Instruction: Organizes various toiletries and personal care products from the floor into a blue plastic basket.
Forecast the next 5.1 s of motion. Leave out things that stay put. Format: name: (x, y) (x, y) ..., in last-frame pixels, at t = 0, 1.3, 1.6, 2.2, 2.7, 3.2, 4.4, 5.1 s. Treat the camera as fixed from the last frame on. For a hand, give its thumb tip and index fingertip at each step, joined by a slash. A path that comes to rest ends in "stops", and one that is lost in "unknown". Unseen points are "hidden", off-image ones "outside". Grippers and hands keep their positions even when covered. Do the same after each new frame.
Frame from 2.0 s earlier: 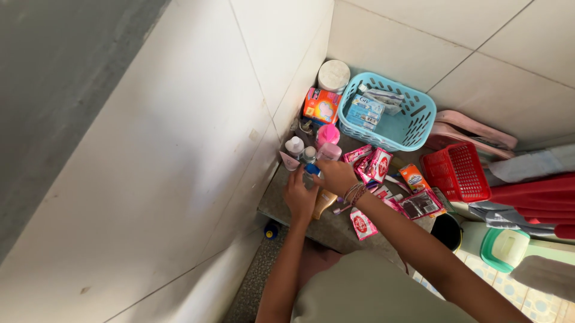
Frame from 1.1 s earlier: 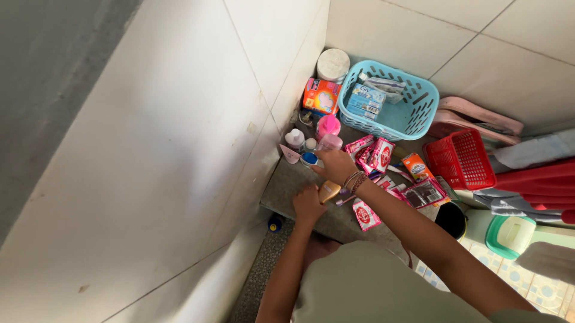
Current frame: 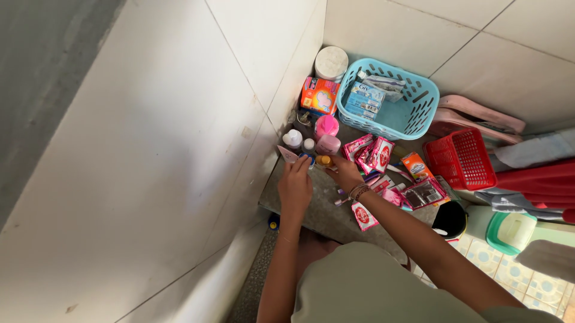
red Lifebuoy sachet: (364, 216) (364, 216) (374, 222) (397, 187) (398, 164) (409, 95) (400, 100) (415, 102)
left hand: (306, 174)/(309, 159) (373, 204)/(373, 193) (374, 213)/(366, 207) (389, 194)/(384, 187) (402, 169)/(399, 164) (399, 145)/(400, 135) (390, 158)/(388, 153) (374, 161)/(372, 159)
right hand: (324, 170)/(325, 156) (407, 210)/(409, 208) (383, 213)/(383, 207) (397, 196)/(395, 194) (407, 171)/(406, 160) (419, 96)/(417, 97) (405, 100)/(409, 100) (423, 160)/(426, 158)

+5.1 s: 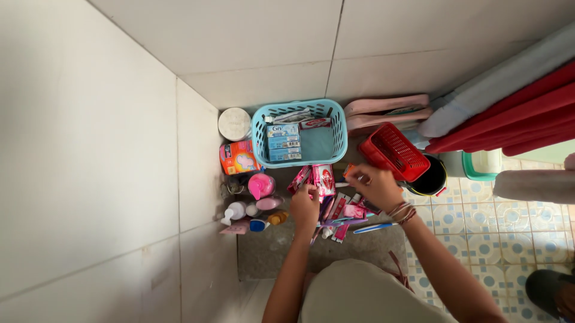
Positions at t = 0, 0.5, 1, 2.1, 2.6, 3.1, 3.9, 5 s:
red Lifebuoy sachet: (324, 179) (323, 181) (329, 175) (310, 124) (309, 125) (311, 125) (311, 125) hidden
red Lifebuoy sachet: hidden hidden hidden (319, 175) (319, 175) (319, 175) (326, 192) (304, 121)
left hand: (316, 190)/(313, 188) (317, 194)/(314, 194) (331, 195)/(327, 197) (310, 166)/(308, 155) (311, 170)/(308, 157) (322, 181)/(310, 171) (320, 200)/(315, 191) (298, 159)/(297, 155)
right hand: (349, 180)/(351, 175) (335, 204)/(337, 200) (347, 179)/(347, 172) (320, 120)/(318, 119) (318, 117)/(316, 115) (336, 156)/(339, 154) (338, 192)/(338, 189) (312, 116)/(310, 117)

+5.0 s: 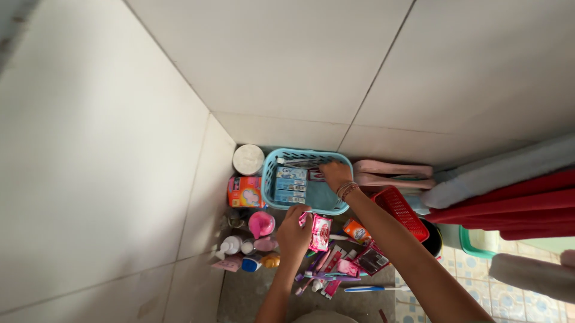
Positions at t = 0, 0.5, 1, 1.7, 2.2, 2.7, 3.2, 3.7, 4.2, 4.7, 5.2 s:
red Lifebuoy sachet: (321, 232) (321, 232) (321, 232) (324, 255) (337, 257) (345, 207) (316, 178) (317, 176) (317, 175) stops
left hand: (309, 214)/(308, 209) (310, 214)/(310, 207) (321, 243)/(311, 230) (318, 254)/(318, 252) (314, 261)/(312, 249) (316, 246)/(313, 235) (315, 221)/(312, 204) (310, 216)/(310, 202) (311, 217)/(310, 202) (314, 235)/(314, 226) (322, 260)/(314, 239)
right hand: (325, 171)/(323, 172) (327, 169)/(323, 167) (355, 224)/(353, 224) (338, 249)/(336, 246) (341, 254)/(343, 252) (359, 209)/(361, 209) (321, 173)/(320, 171) (323, 172)/(321, 170) (326, 170)/(323, 166) (320, 169)/(322, 168) (338, 251)/(340, 247)

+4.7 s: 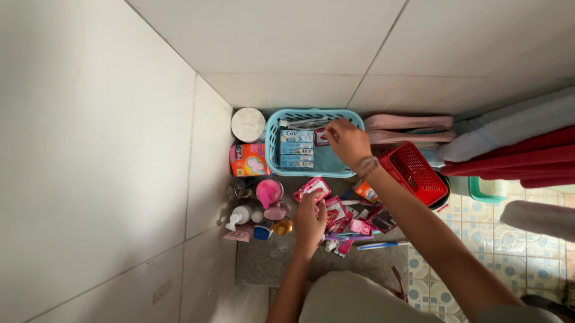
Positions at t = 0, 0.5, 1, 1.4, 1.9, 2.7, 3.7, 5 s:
red Lifebuoy sachet: hidden hidden hidden hidden hidden (313, 202) (351, 198) (321, 139)
bunch of red Lifebuoy sachets: (333, 213) (331, 211) (327, 212) (323, 208) (324, 208) (314, 211) (322, 213) (325, 202)
left hand: (323, 202)/(323, 194) (333, 225)/(324, 205) (335, 229)/(319, 212) (331, 218)/(326, 209) (325, 219)/(327, 212) (317, 218)/(321, 217) (323, 219)/(326, 215) (321, 203)/(326, 205)
right hand: (326, 132)/(328, 132) (349, 216)/(351, 212) (345, 225)/(347, 221) (340, 228)/(341, 217) (350, 230)/(352, 223) (315, 206)/(314, 197) (353, 198)/(357, 195) (332, 134)/(330, 134)

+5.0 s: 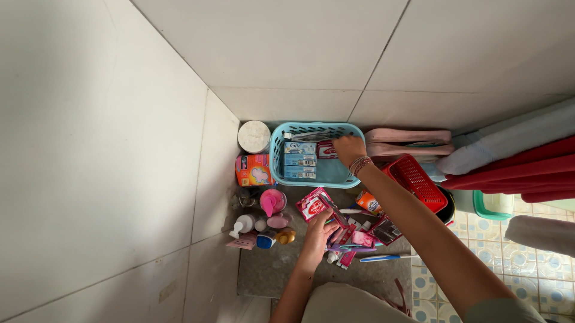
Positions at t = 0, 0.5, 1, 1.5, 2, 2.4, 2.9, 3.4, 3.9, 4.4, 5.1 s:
red Lifebuoy sachet: hidden hidden (341, 229) (347, 210) (337, 212) (336, 208) (327, 153) (327, 154) (326, 154) (329, 161) (329, 161)
bunch of red Lifebuoy sachets: (332, 212) (328, 214) (333, 230) (330, 215) (329, 217) (326, 212) (319, 213) (320, 211) (322, 209) (325, 215) (328, 233)
left hand: (328, 211)/(334, 213) (328, 211)/(331, 210) (337, 223)/(339, 216) (335, 223)/(338, 217) (335, 219)/(337, 211) (334, 219)/(333, 212) (330, 220)/(325, 210) (331, 216)/(327, 207) (329, 212)/(330, 209) (338, 221)/(334, 212) (346, 244)/(333, 221)
right hand: (339, 145)/(337, 145) (334, 182)/(336, 179) (347, 234)/(344, 219) (358, 207)/(359, 201) (342, 211)/(338, 208) (344, 209)/(340, 205) (335, 156)/(335, 155) (336, 152)/(334, 152) (335, 149)/(333, 148) (338, 211)/(338, 205) (346, 235)/(342, 226)

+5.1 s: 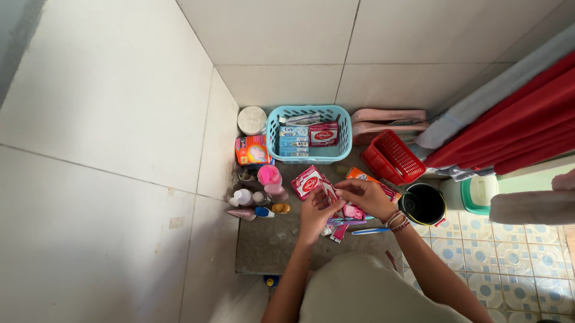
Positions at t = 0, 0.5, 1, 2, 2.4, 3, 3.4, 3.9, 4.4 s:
red Lifebuoy sachet: (330, 192) (332, 195) (332, 191) (329, 128) (317, 133) (317, 137) (318, 138) (324, 136) (324, 136)
bunch of red Lifebuoy sachets: (324, 196) (326, 198) (326, 196) (316, 187) (315, 181) (320, 178) (325, 179) (314, 174) (319, 181)
left hand: (341, 202)/(329, 187) (343, 205)/(330, 191) (341, 204)/(333, 190) (319, 185)/(319, 181) (320, 182)/(320, 181) (325, 179)/(324, 178) (330, 179)/(327, 176) (325, 179)/(311, 173) (328, 184)/(317, 178)
right hand: (341, 193)/(337, 188) (344, 196)/(338, 188) (345, 196)/(339, 188) (336, 125)/(339, 123) (327, 131)/(327, 131) (325, 131)/(324, 131) (326, 131)/(323, 130) (336, 154)/(335, 150) (335, 189)/(331, 181)

